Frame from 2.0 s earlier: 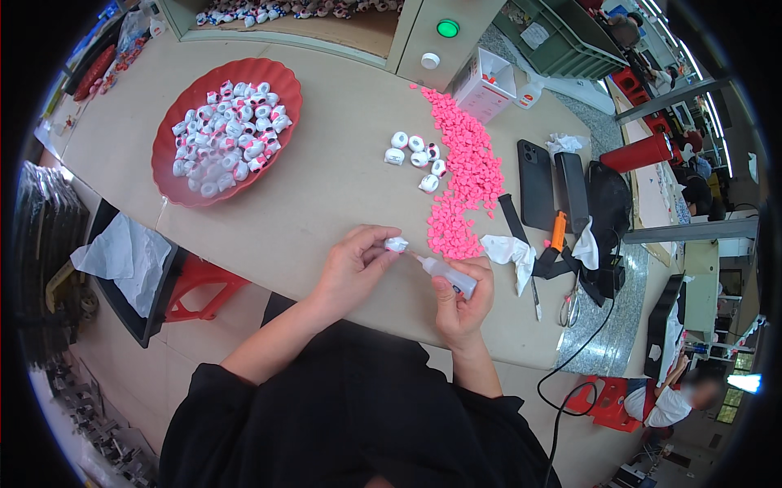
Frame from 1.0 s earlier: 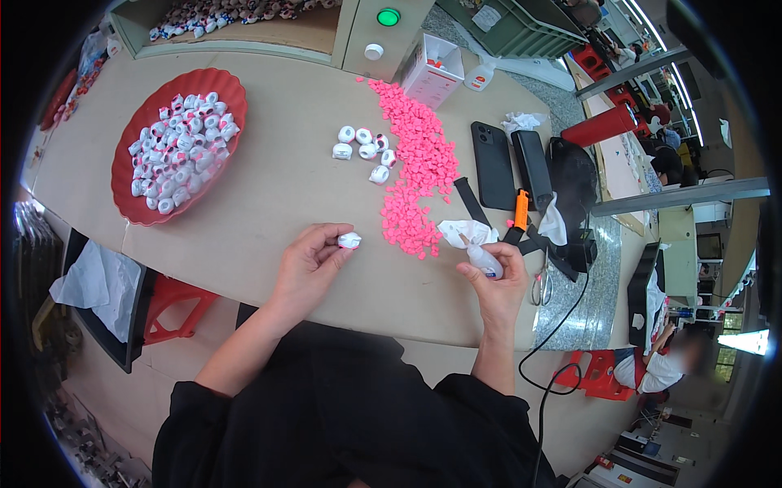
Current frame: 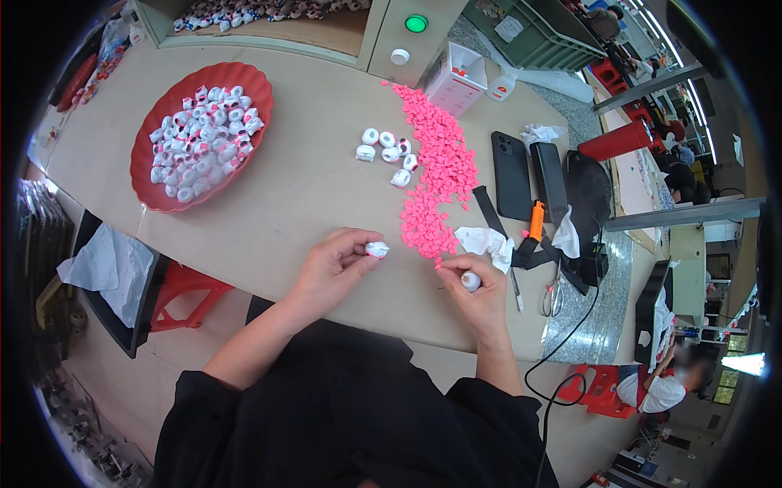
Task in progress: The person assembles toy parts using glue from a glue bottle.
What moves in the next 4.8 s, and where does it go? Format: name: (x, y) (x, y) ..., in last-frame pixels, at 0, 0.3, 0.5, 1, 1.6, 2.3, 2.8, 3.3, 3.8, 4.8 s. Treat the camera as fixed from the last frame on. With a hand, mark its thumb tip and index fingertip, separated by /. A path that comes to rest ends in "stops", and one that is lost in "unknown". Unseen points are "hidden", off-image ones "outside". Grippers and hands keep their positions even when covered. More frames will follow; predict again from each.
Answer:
clear glue bottle: (470, 281) (424, 273) (422, 270) (415, 271) (408, 273) (396, 284) (416, 276) stops
small pink plastic piece: (437, 265) (386, 266) (385, 266) (380, 257) (376, 255) (378, 258) (381, 258) (385, 257) stops
left hand: (374, 262)/(382, 242) (378, 270)/(388, 250) (378, 272)/(388, 251) (375, 264)/(383, 248) (373, 257)/(378, 245) (376, 260)/(378, 248) (377, 258)/(388, 250) (382, 265)/(388, 254) (381, 261)/(392, 254) (386, 258)/(395, 253)
right hand: (442, 278)/(446, 268) (391, 273)/(399, 263) (390, 271)/(400, 261) (383, 265)/(386, 256) (386, 263)/(386, 253) (384, 269)/(388, 257) (389, 266)/(389, 255) (391, 266)/(391, 257) stops

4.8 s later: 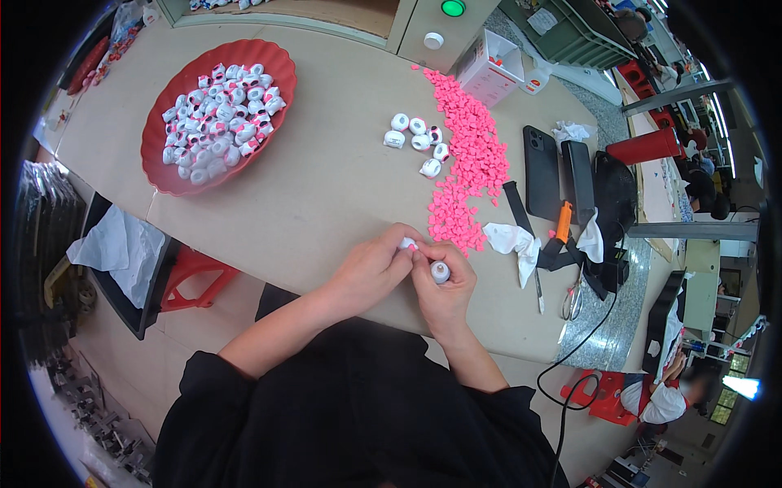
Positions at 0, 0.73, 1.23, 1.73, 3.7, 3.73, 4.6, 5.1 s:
clear glue bottle: (440, 271) (440, 268) (440, 267) hidden (433, 278) (433, 276) (467, 246) (482, 250)
white toy head: (393, 139) (393, 139) (393, 139) (393, 139) (393, 139) (393, 139) (379, 142) (379, 237)
left hand: (412, 250)/(421, 245) (412, 250)/(420, 244) (410, 251)/(417, 246) (410, 251)/(416, 244) (403, 258)/(416, 240) (398, 253)/(411, 234) (384, 154)/(382, 140) (401, 254)/(408, 237)

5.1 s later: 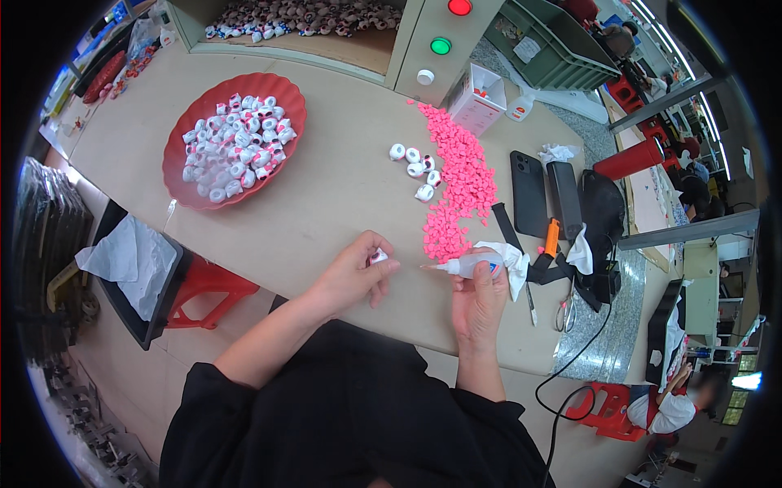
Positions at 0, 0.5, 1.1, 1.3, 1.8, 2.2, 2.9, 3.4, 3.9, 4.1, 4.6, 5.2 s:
clear glue bottle: (472, 265) (457, 274) (443, 282) (443, 282) (441, 282) (440, 281) (440, 282) (441, 281) (502, 266) (507, 276) (476, 287) (438, 284)
white toy head: (379, 256) (385, 264) (387, 263) (388, 263) (388, 264) (388, 264) (388, 262) (388, 263) (383, 262) (385, 262) (385, 265) (391, 269)
right hand: (488, 263)/(481, 256) (457, 275)/(462, 263) (440, 289)/(452, 275) (436, 289)/(451, 273) (435, 289)/(449, 273) (431, 288)/(448, 273) (427, 288)/(447, 273) (433, 287)/(447, 273) (504, 277)/(515, 255) (498, 287)/(510, 267) (461, 284)/(464, 275) (406, 280)/(408, 274)

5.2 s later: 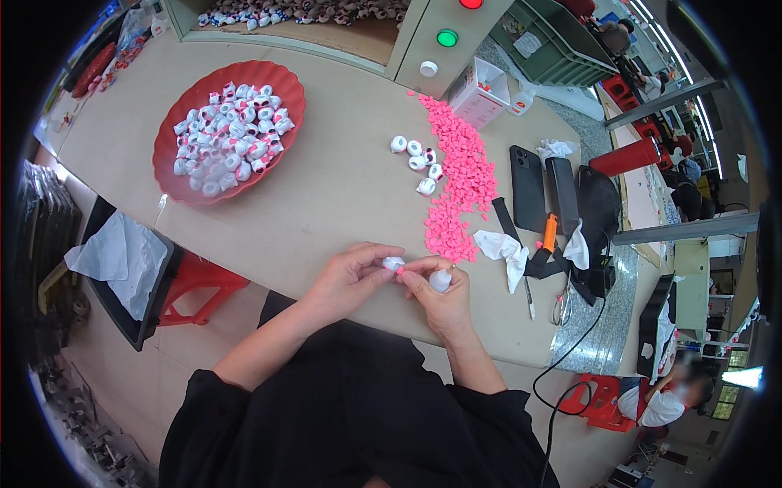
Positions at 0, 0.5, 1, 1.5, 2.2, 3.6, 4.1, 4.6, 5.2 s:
clear glue bottle: (440, 279) (433, 276) (425, 283) (421, 283) (426, 266) (449, 276) stops
white toy head: (398, 144) (398, 144) (398, 144) (398, 144) (398, 144) (391, 252) stops
left hand: (392, 274)/(403, 253) (389, 276)/(401, 260) (392, 264)/(401, 253) (393, 263)/(402, 250) (372, 152)/(378, 130) (393, 264)/(392, 246) unknown
right hand: (408, 275)/(409, 269) (400, 271)/(405, 266) (400, 271)/(403, 264) (402, 271)/(407, 266) (430, 267)/(432, 253) (444, 280)/(456, 267) (441, 279)/(456, 266) stops

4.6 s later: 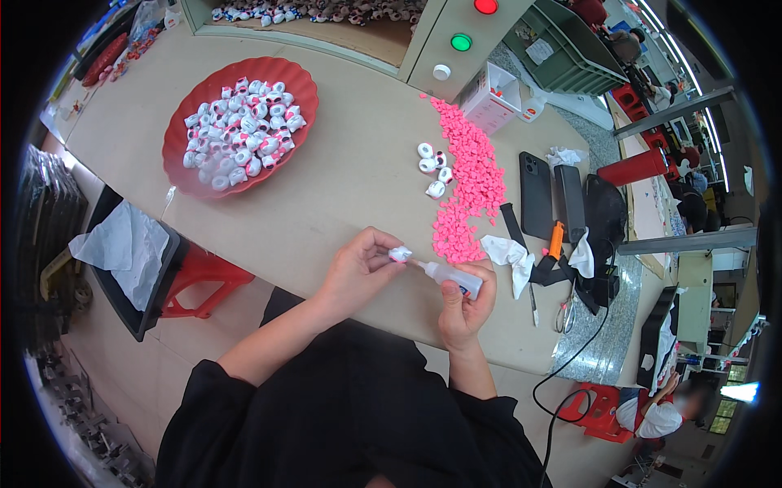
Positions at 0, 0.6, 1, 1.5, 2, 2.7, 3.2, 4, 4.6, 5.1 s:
clear glue bottle: (453, 278) (453, 279) (453, 278) (513, 266) (502, 285) (462, 282) (443, 276) (424, 288) (435, 278) (434, 275)
white toy head: (400, 254) (399, 253) (398, 252) (394, 253) (396, 254) (401, 256) (405, 263) (398, 258) (400, 254) (380, 236)
small pink plastic piece: hidden hidden hidden hidden hidden (426, 267) (408, 269) (403, 264) (404, 259) (387, 240)
left hand: (401, 266)/(399, 249) (402, 266)/(397, 249) (401, 266)/(397, 248) (398, 266)/(394, 250) (396, 265)/(393, 249) (404, 270)/(410, 245) (402, 270)/(412, 256) (399, 265)/(407, 251) (399, 260)/(406, 247) (382, 242)/(385, 225)
right hand: (446, 282)/(460, 270) (442, 284)/(462, 270) (444, 282)/(461, 270) (505, 279)/(520, 255) (486, 282)/(497, 271) (432, 274)/(434, 269) (412, 273)/(418, 269) (405, 274)/(413, 264) (410, 267)/(413, 259) (410, 267)/(418, 258)

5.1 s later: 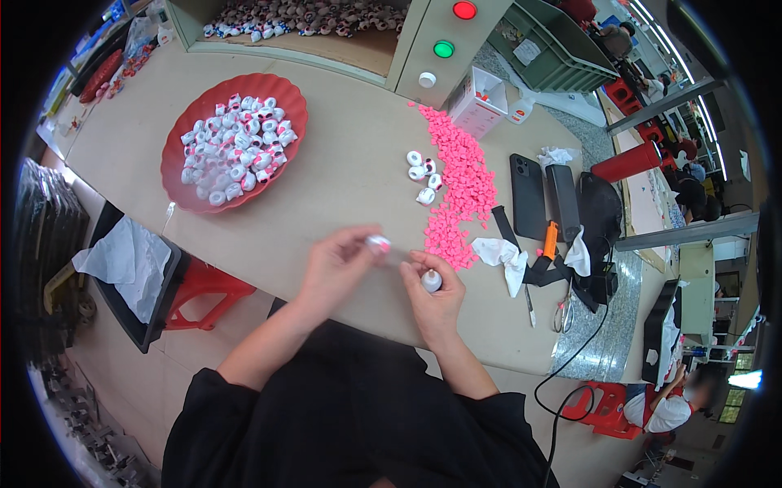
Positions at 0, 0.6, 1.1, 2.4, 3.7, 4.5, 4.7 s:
clear glue bottle: (431, 281) (460, 264) (468, 264) (447, 275) (448, 277) (507, 260) (511, 275)
white toy head: (425, 195) (426, 195) (393, 252) hidden (394, 254) stops
left hand: (379, 249)/(381, 233) (429, 205)/(426, 187) (391, 264)/(394, 242) unknown
right hand: (407, 273)/(415, 264) (457, 271)/(464, 256) (465, 270)/(475, 256) (436, 284)/(456, 269) (434, 286)/(456, 273) (501, 269)/(516, 254) (499, 282)/(515, 263)

